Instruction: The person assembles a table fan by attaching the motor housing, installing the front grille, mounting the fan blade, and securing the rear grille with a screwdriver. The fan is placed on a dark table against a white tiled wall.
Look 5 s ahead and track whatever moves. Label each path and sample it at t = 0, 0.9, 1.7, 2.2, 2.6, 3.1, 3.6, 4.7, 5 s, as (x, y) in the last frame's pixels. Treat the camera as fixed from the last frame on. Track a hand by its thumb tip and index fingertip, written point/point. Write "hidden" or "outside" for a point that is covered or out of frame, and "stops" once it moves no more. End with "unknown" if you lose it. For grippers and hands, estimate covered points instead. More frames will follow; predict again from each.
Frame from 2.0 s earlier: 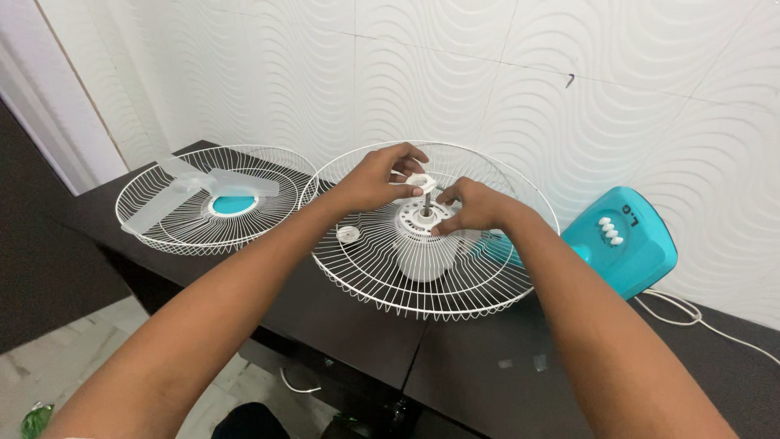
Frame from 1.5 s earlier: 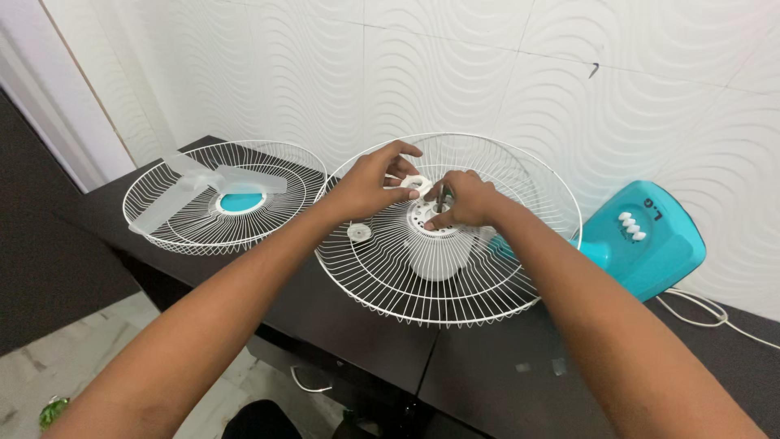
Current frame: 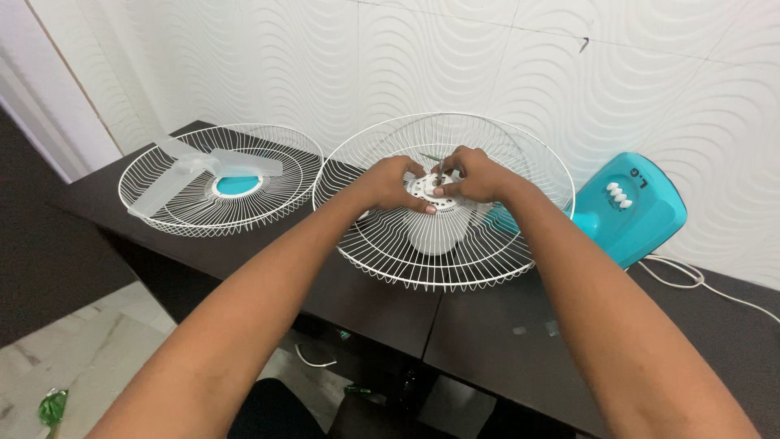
green screwdriver: (439, 161) (456, 162) (450, 168) (447, 167) (444, 166) (446, 164) hidden (458, 153) (459, 159)
right hand: (438, 196)/(440, 174) (441, 190)/(442, 170) (435, 197)/(444, 172) (444, 202)/(435, 174) (436, 205)/(433, 177) (438, 202)/(433, 179) (441, 202)/(435, 173) (439, 186)/(450, 165) (433, 198)/(464, 189)

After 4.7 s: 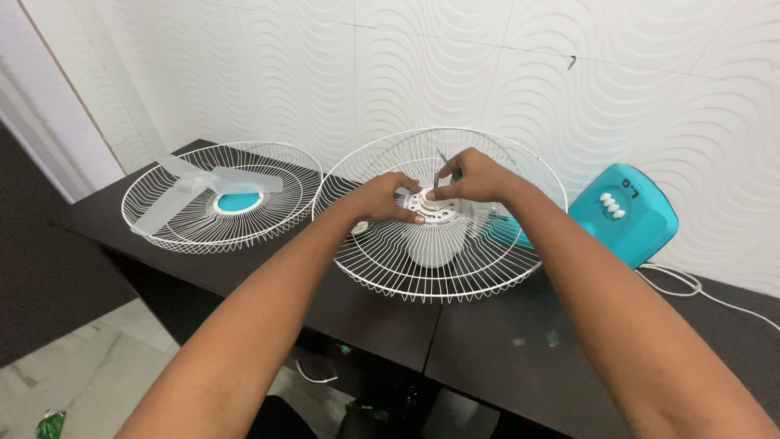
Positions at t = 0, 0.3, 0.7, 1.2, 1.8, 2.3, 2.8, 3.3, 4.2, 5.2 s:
green screwdriver: (451, 167) (452, 173) (454, 180) (456, 180) (459, 184) (459, 183) (459, 183) (458, 184) (450, 177) (450, 179)
left hand: (419, 228)/(416, 192) (420, 228)/(417, 191) (423, 212)/(415, 192) (429, 210)/(413, 194) (418, 200)/(415, 192) (422, 206)/(415, 191) (426, 197)/(413, 193) (422, 208)/(416, 192) stops
right hand: (433, 200)/(444, 179) (428, 211)/(458, 202) (443, 204)/(445, 192) (448, 199)/(445, 192) (450, 211)/(445, 196) (443, 202)/(453, 208) (443, 208)/(448, 201) (437, 192)/(444, 190) (443, 183)/(449, 198) (453, 201)/(450, 202)

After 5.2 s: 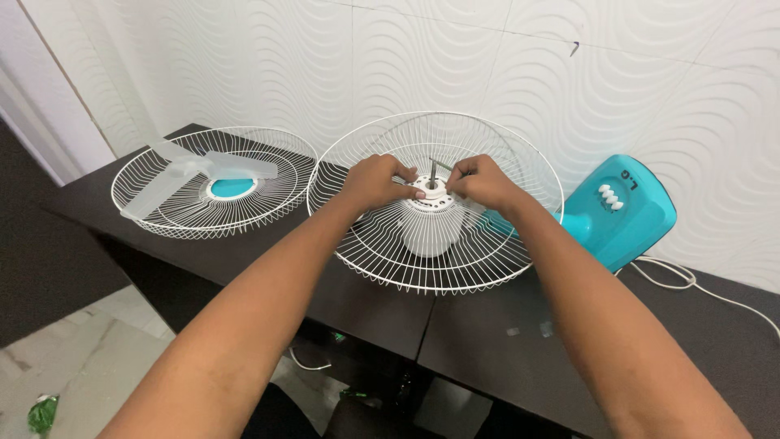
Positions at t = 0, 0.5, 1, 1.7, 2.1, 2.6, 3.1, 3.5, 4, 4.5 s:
green screwdriver: (451, 169) (456, 158) (462, 155) (459, 166) (457, 157) (459, 153) (462, 154) (460, 157) (468, 150) (455, 163)
left hand: (422, 201)/(414, 181) (418, 193)/(413, 181) (428, 207)/(409, 184) (417, 197)/(414, 184) (418, 196)/(414, 183) (416, 186)/(414, 179) (437, 208)/(410, 184) (423, 201)/(415, 182) (421, 195)/(416, 180) (420, 192)/(415, 179)
right hand: (453, 191)/(450, 193) (448, 195)/(440, 178) (458, 187)/(448, 183) (454, 190)/(449, 189) (456, 195)/(437, 176) (456, 189)/(445, 183) (460, 184)/(447, 184) (456, 185)/(454, 187) (455, 184)/(454, 189) (454, 192)/(448, 197)

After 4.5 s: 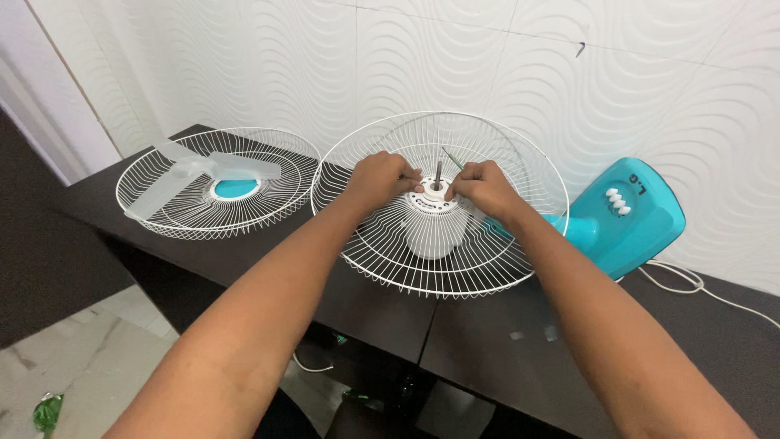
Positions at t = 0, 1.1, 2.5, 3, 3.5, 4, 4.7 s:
green screwdriver: (457, 162) (462, 150) (462, 156) (467, 152) (468, 153) (465, 160) (485, 116)
left hand: (422, 192)/(417, 179) (434, 206)/(410, 191) (431, 199)/(415, 188) (447, 204)/(415, 195) (432, 205)/(433, 158) (425, 199)/(442, 147) (349, 172)/(351, 153)
right hand: (456, 192)/(450, 197) (456, 188)/(447, 184) (466, 196)/(445, 181) (464, 191)/(446, 182) (465, 187)/(453, 185) (461, 188)/(452, 187) (463, 150)/(453, 135)

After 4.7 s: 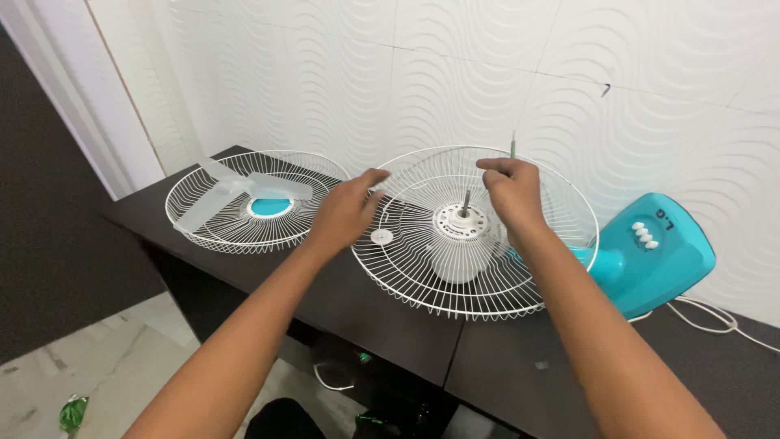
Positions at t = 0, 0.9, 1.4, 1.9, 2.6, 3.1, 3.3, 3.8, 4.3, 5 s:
translucent three-wing fan blade: (238, 185) (238, 185) (248, 183) (287, 108) (479, 191) (478, 176) (474, 177) (472, 192) (462, 191) (447, 196)
green screwdriver: (513, 149) (436, 174) (495, 184) (551, 177) (569, 205) (563, 189) (561, 194) (548, 213) (487, 164) hidden
left hand: (380, 195)/(383, 178) (299, 259)/(289, 247) (247, 225)/(211, 182) (279, 169)/(253, 134) (431, 216)/(432, 192) (434, 199)/(432, 187) (430, 204)/(432, 188) (427, 222)/(435, 198) (429, 233)/(432, 202) (377, 226)/(355, 174)
right hand: (491, 180)/(481, 166) (422, 214)/(409, 195) (477, 225)/(463, 210) (513, 217)/(509, 193) (548, 235)/(548, 209) (551, 216)/(545, 208) (552, 223)/(543, 212) (552, 245)/(537, 231) (474, 203)/(472, 182) (426, 195)/(450, 195)

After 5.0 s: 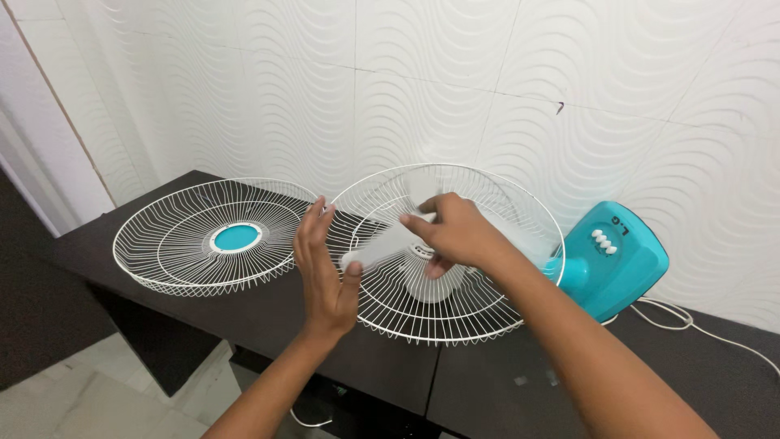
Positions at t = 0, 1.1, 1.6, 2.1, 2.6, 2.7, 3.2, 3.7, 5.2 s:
translucent three-wing fan blade: (425, 221) (449, 227) (449, 227) (449, 227) (449, 227) (449, 227) (438, 220) stops
round white blade cap: hidden hidden (345, 256) (269, 211) (449, 198) (447, 199) (447, 208) (434, 214) (438, 210)
green screwdriver: hidden (486, 203) (491, 214) (500, 210) (488, 163) (482, 160) (465, 178) (442, 173) (469, 186)
left hand: (358, 258)/(331, 204) (357, 273)/(356, 253) (348, 264)/(347, 254) (273, 210)/(275, 206) (456, 192)/(456, 194) (455, 191)/(456, 195) (444, 236)/(425, 195) (449, 239)/(419, 180) (445, 221)/(420, 195)
right hand: (404, 219)/(427, 216) (463, 229)/(468, 231) (467, 243)/(477, 244) (472, 240)/(473, 235) (461, 215)/(459, 184) (458, 212)/(455, 181) (447, 203)/(452, 213) (439, 215)/(445, 213) (454, 188)/(443, 206)

